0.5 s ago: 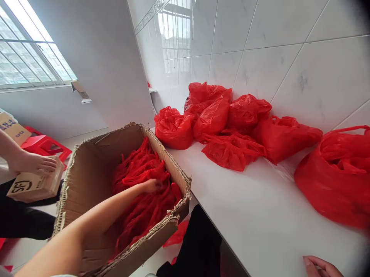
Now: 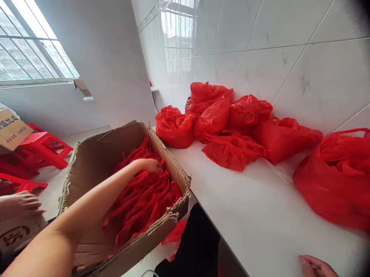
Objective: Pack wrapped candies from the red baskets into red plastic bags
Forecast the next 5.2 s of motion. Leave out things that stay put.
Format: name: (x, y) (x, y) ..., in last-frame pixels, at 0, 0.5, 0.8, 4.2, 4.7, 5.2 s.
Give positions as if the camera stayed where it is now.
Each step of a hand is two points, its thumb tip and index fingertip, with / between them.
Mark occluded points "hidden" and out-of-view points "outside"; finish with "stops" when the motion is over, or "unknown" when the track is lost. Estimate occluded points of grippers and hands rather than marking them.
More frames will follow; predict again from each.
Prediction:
small filled red plastic bag: (231, 152) (230, 152) (228, 152) hidden (163, 192) hidden
left hand: (165, 171)/(164, 169) (222, 146)/(227, 142) (229, 147)/(231, 143) unknown

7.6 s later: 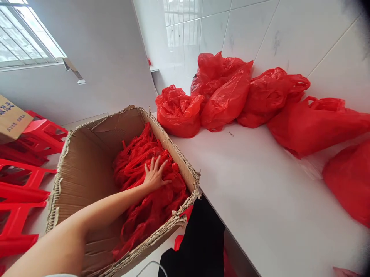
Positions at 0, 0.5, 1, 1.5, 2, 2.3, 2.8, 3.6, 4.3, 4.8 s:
red bag stuffed with spare plastic bags: (351, 183) (351, 183) (351, 183) (351, 183) outside outside outside outside outside outside

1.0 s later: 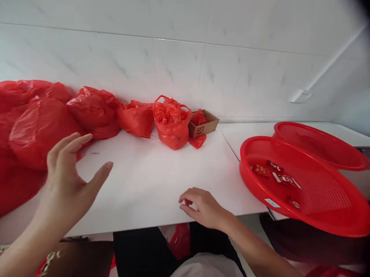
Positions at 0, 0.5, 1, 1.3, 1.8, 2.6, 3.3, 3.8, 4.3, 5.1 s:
red bag stuffed with spare plastic bags: (172, 125) (172, 125) (172, 126) (180, 132) (183, 141) (169, 123) stops
thin red plastic bag with handles: hidden hidden hidden hidden (188, 124) (180, 149) (172, 171) (182, 193) (198, 190) (190, 220)
left hand: (119, 166)/(96, 131) (167, 159)/(162, 148) (176, 160)/(169, 149) (179, 159)/(168, 147) (196, 157)/(188, 143) (166, 132)/(160, 118) (143, 169)/(149, 171) (164, 186)/(161, 181) (159, 187)/(157, 181) (155, 208)/(148, 197)
right hand: (185, 202)/(183, 202) (233, 181)/(226, 182) (174, 105)/(173, 104) (179, 91)/(172, 94) (170, 111)/(168, 112) unknown

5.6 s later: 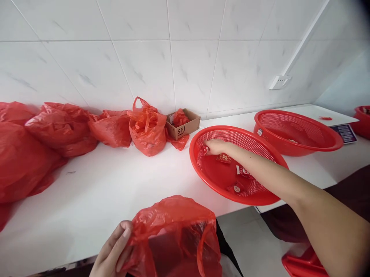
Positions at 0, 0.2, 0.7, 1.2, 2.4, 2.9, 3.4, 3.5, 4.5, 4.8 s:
thin red plastic bag with handles: (173, 232) (175, 231) (167, 215) (172, 215) (159, 218) (158, 221) (153, 221) (152, 223) (155, 221) (156, 222)
red candy with pink-white pattern: (205, 149) (200, 143) (171, 197) (166, 197) stops
red candy with gold print: (224, 158) (224, 158) (224, 158) (219, 160) (147, 221) stops
bunch of dark red and white candies: (243, 171) (243, 171) (243, 171) (243, 171) (242, 174) (172, 205) (172, 202) (171, 202) (150, 213) (150, 213)
red candy with round white label: (237, 189) (237, 189) (237, 189) (237, 189) hidden hidden hidden hidden (226, 185) (214, 158)
right hand: (207, 156)/(205, 151) (198, 152)/(199, 147) (175, 212)/(162, 194) (217, 164)/(213, 158) (237, 176)/(235, 170) (178, 204)/(174, 193) (174, 198)/(167, 191) (170, 199)/(168, 196) (226, 187)/(230, 183) (212, 166)/(220, 166)

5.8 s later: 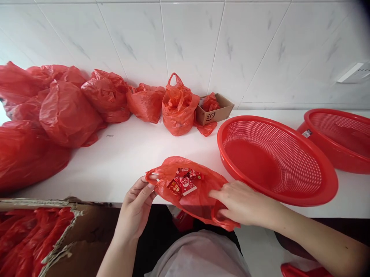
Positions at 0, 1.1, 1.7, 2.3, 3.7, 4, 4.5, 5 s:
thin red plastic bag with handles: (191, 192) (176, 167) (209, 198) (172, 198) (168, 180) (178, 181) (170, 167) (171, 161)
left hand: (153, 183)/(157, 180) (112, 157)/(93, 115) (65, 200)/(84, 221) (152, 170)/(152, 122) (162, 167)/(171, 172) (158, 155)/(167, 153) (137, 173)/(147, 176) (158, 156)/(161, 157)
right hand: (222, 208)/(217, 203) (253, 121)/(242, 118) (276, 106)/(258, 109) (207, 127)/(201, 127) (173, 141)/(160, 133) (169, 149)/(161, 150) (186, 140)/(187, 145) (178, 154)/(177, 150)

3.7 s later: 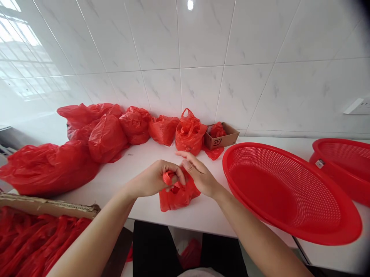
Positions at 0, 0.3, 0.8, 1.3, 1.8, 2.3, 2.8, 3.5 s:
thin red plastic bag with handles: (178, 192) (185, 195) (180, 186) (180, 180) (183, 175) (177, 177) (175, 178) (184, 178)
left hand: (174, 182)/(181, 186) (171, 171)/(178, 170) (152, 187)/(159, 191) (169, 174)/(172, 176) (174, 170)/(171, 169) (171, 163)/(169, 170) (157, 168)/(154, 176) (174, 161)/(170, 157)
right hand: (184, 161)/(175, 155) (180, 167)/(174, 168) (195, 162)/(195, 167) (187, 174)/(186, 170) (196, 168)/(197, 162) (189, 168)/(191, 167) (199, 161)/(205, 168) (203, 156)/(205, 162)

